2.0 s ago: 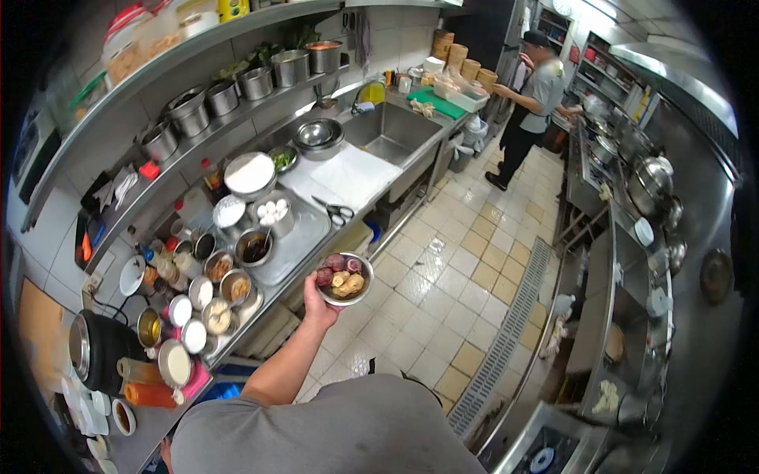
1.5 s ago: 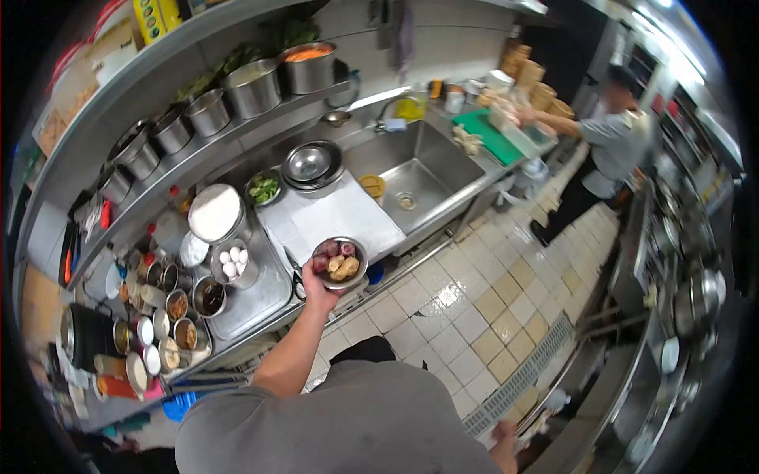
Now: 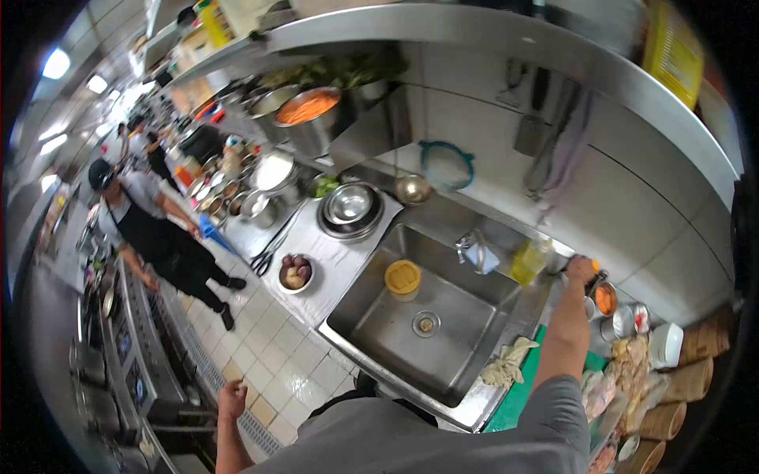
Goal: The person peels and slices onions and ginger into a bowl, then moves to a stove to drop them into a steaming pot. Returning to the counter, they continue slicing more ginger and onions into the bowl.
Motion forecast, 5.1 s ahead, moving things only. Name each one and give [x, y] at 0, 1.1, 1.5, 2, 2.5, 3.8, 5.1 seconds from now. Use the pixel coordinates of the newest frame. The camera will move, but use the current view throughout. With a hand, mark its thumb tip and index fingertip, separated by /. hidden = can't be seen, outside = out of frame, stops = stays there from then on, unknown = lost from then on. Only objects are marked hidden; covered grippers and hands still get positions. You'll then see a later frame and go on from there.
black-handled chef's knife: hidden [452, 419] [381, 341] [397, 325] [413, 341] [293, 279] [314, 278]
small shiny steel bowl: [349, 205] [349, 205] [342, 200] [333, 293] [330, 276] stops
small red onion: hidden hidden [288, 262] [288, 262] [289, 263] [298, 274] [322, 286]
left hand: [244, 384]/[239, 379] [346, 191]/[349, 177] [343, 184]/[348, 175] [323, 293]/[326, 294] [280, 272]/[281, 255] [283, 270]/[295, 261] [312, 284]/[317, 272]
right hand: [576, 251]/[579, 257] [445, 438]/[449, 432] [337, 378]/[351, 370] [371, 358]/[367, 359] [402, 374]/[403, 351] [297, 299]/[312, 283] [317, 281]/[319, 288]

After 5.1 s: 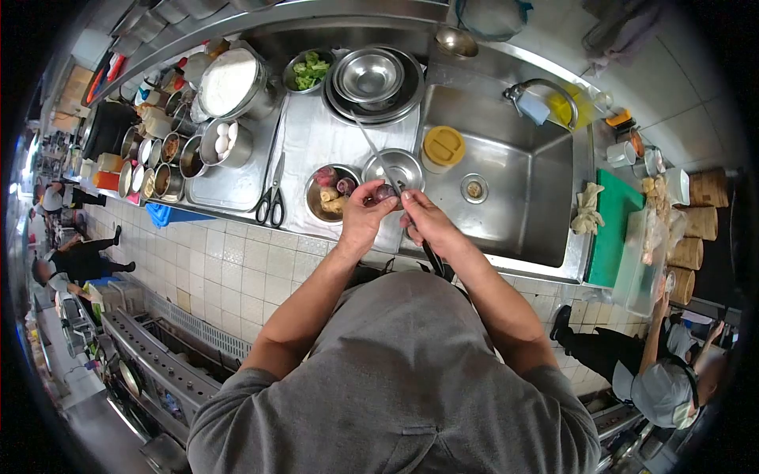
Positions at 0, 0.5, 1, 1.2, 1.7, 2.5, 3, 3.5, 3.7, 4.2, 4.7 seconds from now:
black-handled chef's knife: [394, 187] [402, 180] [398, 178] [381, 182] [376, 199] [396, 185] [401, 182] [395, 186] [367, 193] [374, 185] [397, 174]
small red onion: [383, 193] [369, 200] [364, 192] [363, 190] [380, 187] [378, 189] [368, 197] [357, 188] [367, 183] [371, 192] [365, 193]
left hand: [392, 197]/[384, 178] [362, 201]/[369, 181] [359, 194]/[361, 175] [360, 192]/[362, 173] [372, 198]/[382, 174] [376, 189]/[379, 176] [361, 193]/[370, 180] [351, 187]/[359, 175] [356, 185]/[365, 175] [365, 187]/[374, 178] [357, 194]/[367, 175]
right hand: [407, 190]/[403, 198] [414, 177]/[403, 188] [402, 180]/[402, 173] [398, 196]/[401, 168] [400, 221]/[401, 180] [414, 181]/[399, 197] [415, 174]/[401, 187] [397, 186]/[399, 167] [387, 210]/[388, 173] [394, 204]/[387, 181] [407, 182]/[397, 199]

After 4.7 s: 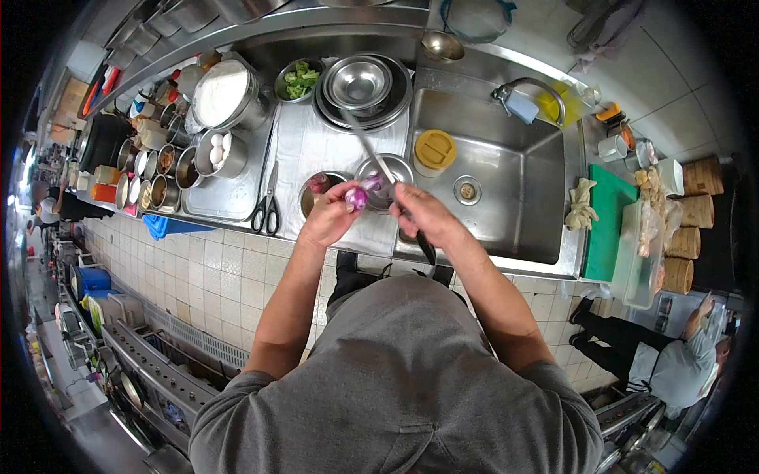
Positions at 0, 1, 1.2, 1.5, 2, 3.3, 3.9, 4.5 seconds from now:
black-handled chef's knife: [387, 178] [359, 195] [367, 182] [367, 178] [378, 172] [417, 172] [400, 189] [411, 167]
small red onion: [356, 198] [359, 188] [364, 199] [362, 200] [351, 198] [363, 94] stops
small red onion: [318, 184] [318, 184] [318, 184] [318, 184] [318, 184] [318, 184] [308, 181] [386, 189]
left hand: [349, 199]/[357, 180] [364, 199]/[361, 181] [365, 205]/[365, 184] [360, 202]/[365, 180] [359, 205]/[349, 171] [341, 91]/[333, 80] [319, 178]/[309, 164] [374, 186]/[384, 174]
right hand: [397, 185]/[388, 202] [379, 211]/[375, 184] [385, 196]/[379, 182] [385, 191]/[380, 174] [392, 185]/[390, 168] [434, 191]/[421, 185] [421, 210]/[416, 195] [401, 208]/[416, 175]

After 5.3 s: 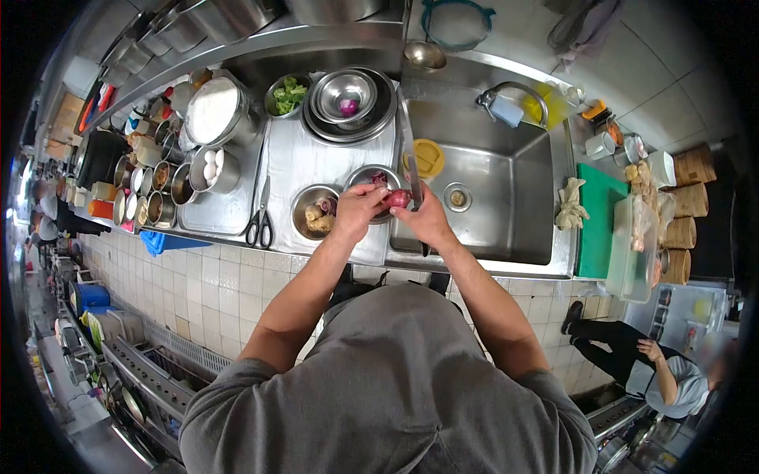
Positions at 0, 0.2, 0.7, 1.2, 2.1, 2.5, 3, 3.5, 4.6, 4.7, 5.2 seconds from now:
black-handled chef's knife: [414, 175] [433, 171] [430, 170] [408, 175] [362, 202] [385, 188] [382, 193] [377, 189] [362, 189] [367, 183] [379, 193]
small red onion: [398, 198] [413, 195] [414, 199] [399, 204] [369, 193] [374, 196] [362, 202] [343, 208] [359, 206] [368, 204] [359, 210]
left hand: [382, 187]/[383, 185] [370, 181]/[366, 175] [365, 191]/[370, 171] [391, 203]/[396, 193] [369, 200]/[372, 176] [382, 201]/[378, 182] [357, 202]/[363, 187] [341, 208]/[346, 191] [373, 204]/[374, 183] [377, 204]/[376, 184] [353, 209]/[361, 193]
right hand: [393, 209]/[410, 174] [405, 203]/[420, 178] [407, 208]/[422, 181] [394, 218]/[413, 176] [387, 219]/[390, 179] [391, 189]/[391, 180] [398, 185]/[382, 209] [381, 188]/[378, 198] [374, 207]/[382, 192] [373, 200]/[381, 193] [388, 182]/[376, 198]

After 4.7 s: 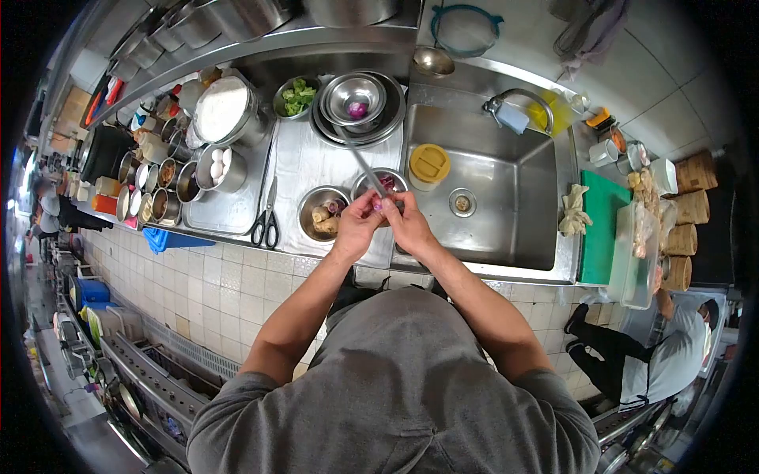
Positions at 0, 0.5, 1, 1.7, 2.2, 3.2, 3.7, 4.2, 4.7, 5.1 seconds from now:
black-handled chef's knife: [376, 185] [387, 195] [379, 192] [376, 191] [386, 188] [377, 194] [380, 185] [381, 184] [363, 203] [377, 185]
small red onion: [377, 205] [369, 212] [353, 200] [366, 201] [362, 201] [367, 204] [361, 204] [358, 202] [351, 202] [361, 198]
left hand: [386, 207]/[385, 186] [361, 211]/[369, 195] [352, 202]/[356, 189] [363, 202]/[365, 190] [360, 207]/[362, 185] [370, 209]/[369, 192] [356, 207]/[361, 188] [356, 207]/[358, 186] [364, 205]/[359, 187] [355, 202]/[362, 186]
right hand: [382, 202]/[389, 195] [396, 184]/[384, 200] [386, 186]/[391, 179] [385, 202]/[375, 191] [393, 190]/[387, 183] [386, 201]/[378, 191] [387, 190]/[384, 182] [390, 189]/[391, 181] [376, 214]/[376, 187] [388, 188]/[384, 206]

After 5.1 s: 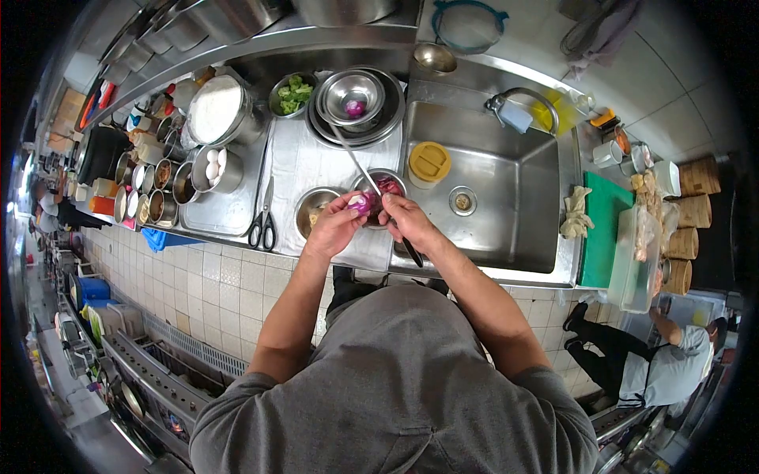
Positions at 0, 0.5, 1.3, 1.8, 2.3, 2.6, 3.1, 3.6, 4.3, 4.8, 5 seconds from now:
black-handled chef's knife: [375, 190] [360, 199] [384, 191] [412, 185] [390, 197] [385, 194] [369, 216] [360, 211] [384, 185] [387, 194] [400, 193]
small red onion: [358, 204] [353, 203] [336, 196] [340, 109] stops
small red onion: hidden hidden hidden [333, 209] [322, 198] [339, 195] [360, 204] [365, 200] [379, 193] [368, 201] [353, 209]
left hand: [352, 207]/[359, 189] [347, 203]/[352, 189] [322, 189]/[344, 188] [325, 125]/[318, 117] [333, 205]/[325, 184] [347, 210]/[339, 179] [365, 210]/[369, 189] [371, 212]/[372, 189] [384, 203]/[378, 181] [362, 199]/[364, 188] [344, 205]/[354, 192]
right hand: [386, 193]/[382, 211] [374, 208]/[373, 184] [393, 194]/[385, 194] [423, 198]/[413, 196] [402, 206]/[395, 197] [399, 214]/[392, 201] [394, 236]/[400, 197] [382, 231]/[387, 188] [388, 181]/[388, 190] [402, 185]/[386, 204] [410, 181]/[395, 195]

